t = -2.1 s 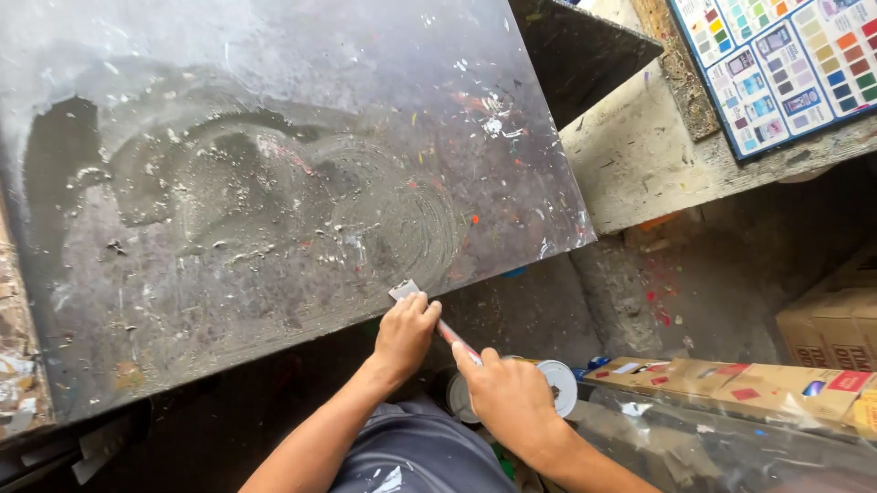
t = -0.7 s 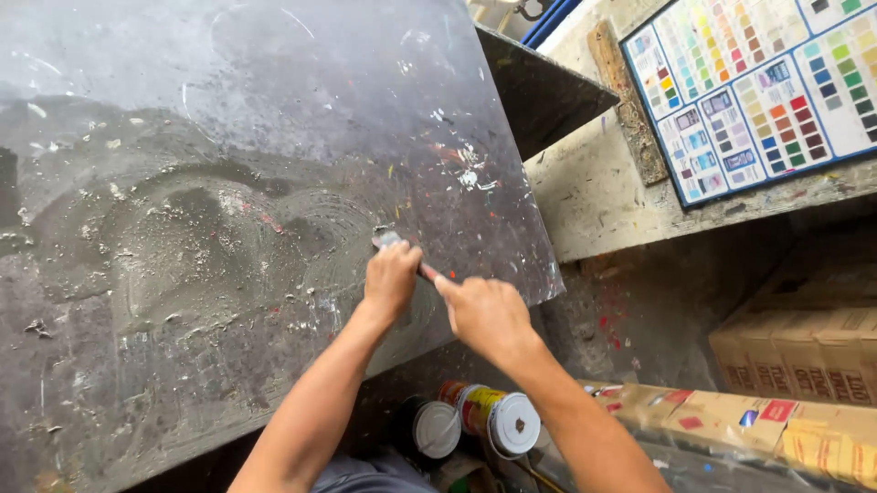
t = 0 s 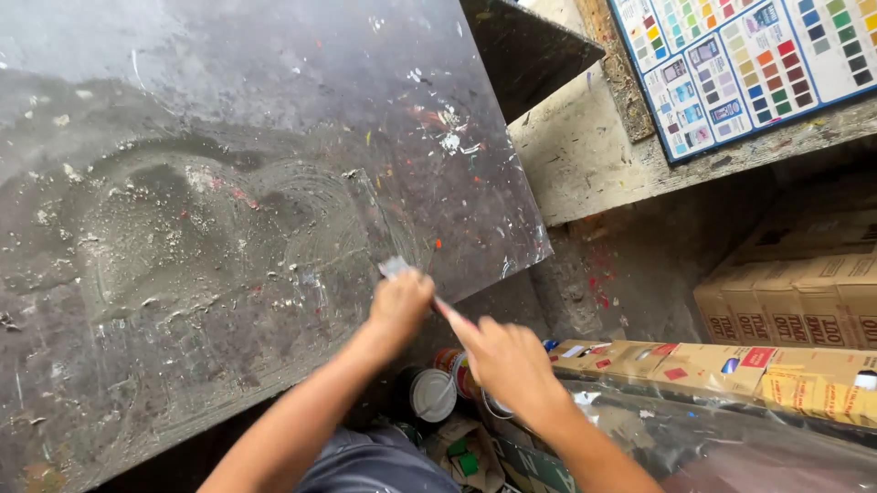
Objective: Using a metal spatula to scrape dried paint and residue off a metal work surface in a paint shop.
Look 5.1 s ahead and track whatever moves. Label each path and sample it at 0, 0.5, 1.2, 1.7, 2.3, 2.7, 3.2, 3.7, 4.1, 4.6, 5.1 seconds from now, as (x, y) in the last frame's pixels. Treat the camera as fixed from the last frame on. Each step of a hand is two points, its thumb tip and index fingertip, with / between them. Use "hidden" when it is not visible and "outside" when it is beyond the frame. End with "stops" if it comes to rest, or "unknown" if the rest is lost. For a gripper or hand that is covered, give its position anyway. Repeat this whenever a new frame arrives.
metal spatula with reddish handle: (434, 301) (447, 295) (456, 347) (452, 338) (460, 335) (464, 338) (445, 337) (403, 332) (372, 339) (339, 313) (309, 344)
left hand: (419, 296)/(421, 293) (434, 284)/(436, 285) (441, 336)/(441, 337) (450, 324)/(439, 324) (444, 324)/(447, 322) (446, 325)/(451, 320) (431, 326)/(431, 324) (388, 321)/(390, 322) (366, 324)/(363, 328) (334, 301)/(331, 302) (304, 328)/(303, 331)
right hand: (474, 347)/(441, 303) (484, 337)/(455, 296) (491, 395)/(461, 355) (479, 382)/(464, 359) (492, 376)/(465, 336) (504, 389)/(489, 360) (483, 384)/(449, 340) (442, 379)/(417, 350) (414, 387)/(388, 358) (381, 358)/(340, 320) (345, 396)/(320, 361)

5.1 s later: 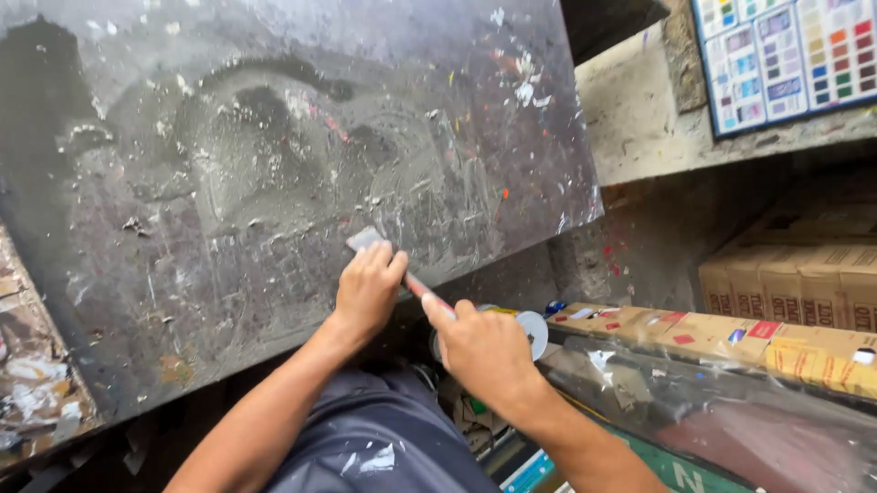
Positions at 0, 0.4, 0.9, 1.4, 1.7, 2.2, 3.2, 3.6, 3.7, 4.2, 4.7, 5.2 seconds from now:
metal spatula with reddish handle: (407, 281) (419, 299) (426, 347) (413, 325) (389, 280) (348, 299) (377, 250) (390, 217) (393, 187) (396, 160) (376, 140) (376, 165)
left hand: (395, 267)/(395, 269) (408, 288)/(407, 289) (415, 330)/(420, 319) (405, 309)/(407, 300) (381, 265)/(378, 267) (351, 285)/(344, 280) (372, 239)/(370, 239) (396, 217)/(384, 209) (401, 189)/(387, 180) (401, 159)/(385, 154) (381, 138)/(361, 144) (376, 162)/(360, 160)
right hand: (446, 329)/(425, 296) (460, 351)/(428, 307) (462, 408)/(443, 371) (444, 385)/(427, 347) (421, 331)/(389, 286) (378, 359)/(360, 325) (410, 297)/(382, 257) (416, 261)/(400, 234) (419, 221)/(402, 196) (452, 191)/(426, 172) (443, 165)/(413, 148) (427, 196)/(396, 171)

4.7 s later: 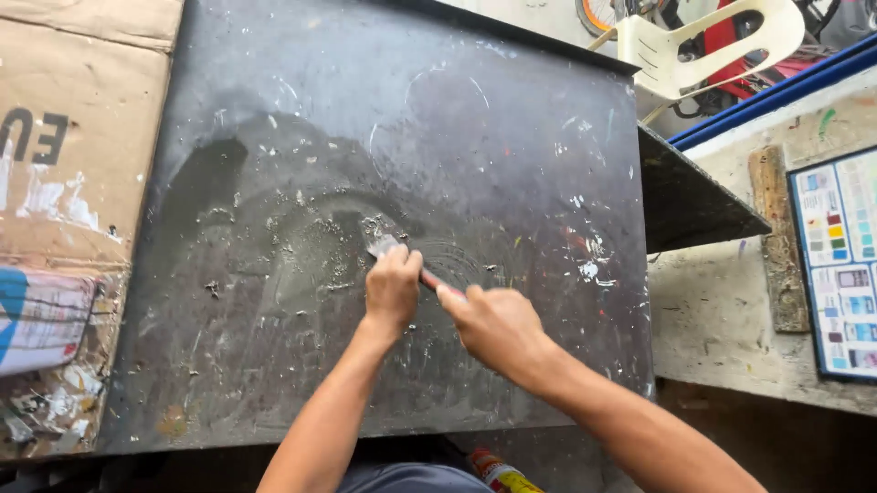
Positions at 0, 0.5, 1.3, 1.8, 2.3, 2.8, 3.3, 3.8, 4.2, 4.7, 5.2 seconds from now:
metal spatula with reddish handle: (421, 274) (413, 295) (412, 289) (438, 301) (464, 352) (440, 355) (476, 344) (395, 307) (399, 297) (398, 339) (395, 337)
left hand: (431, 271)/(412, 272) (420, 289)/(406, 283) (419, 288)/(409, 285) (432, 291)/(430, 291) (454, 338)/(459, 338) (444, 348)/(438, 341) (480, 331)/(477, 330) (390, 289)/(392, 294) (416, 289)/(404, 283) (415, 338)/(402, 329) (400, 324)/(402, 324)
right hand: (468, 317)/(445, 293) (442, 341)/(421, 309) (435, 327)/(421, 306) (460, 345)/(439, 302) (480, 411)/(463, 356) (449, 411)/(439, 370) (481, 397)/(472, 363) (410, 356)/(386, 307) (400, 347)/(392, 319) (396, 395)/(383, 355) (405, 389)/(379, 337)

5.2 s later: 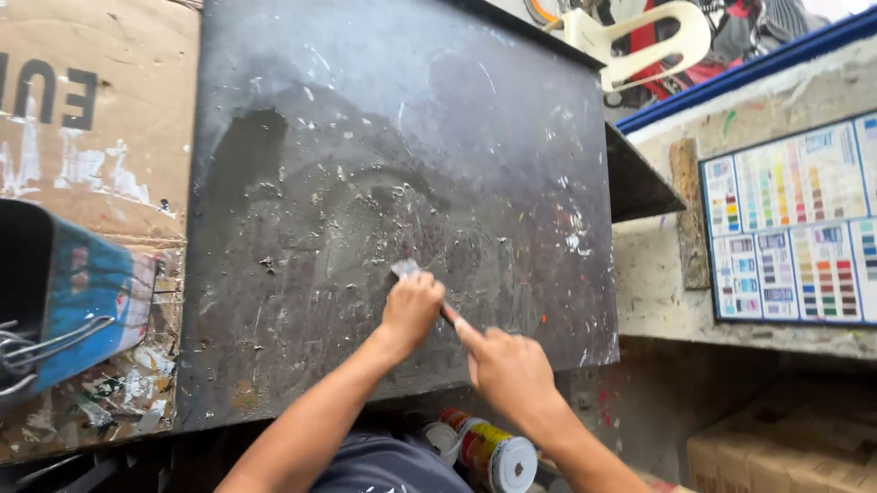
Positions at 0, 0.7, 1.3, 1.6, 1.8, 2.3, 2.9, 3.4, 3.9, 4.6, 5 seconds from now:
metal spatula with reddish handle: (443, 308) (415, 276) (363, 277) (339, 269) (341, 299) (346, 331) (317, 342) (266, 282) (296, 233) (324, 263) (333, 265)
left hand: (431, 297)/(433, 297) (412, 268)/(404, 266) (356, 265)/(351, 269) (342, 264)/(331, 264) (341, 289)/(331, 291) (344, 278)/(331, 277) (308, 325)/(305, 330) (254, 265)/(254, 243) (296, 217)/(294, 224) (317, 249)/(319, 255) (325, 250)/(330, 256)
right hand: (477, 350)/(447, 308) (447, 317)/(419, 283) (396, 323)/(379, 294) (372, 322)/(356, 293) (376, 353)/(356, 324) (376, 332)/(355, 303) (364, 395)/(336, 361) (295, 335)/(277, 309) (304, 276)/(302, 259) (334, 313)/(328, 286) (345, 316)/(337, 288)

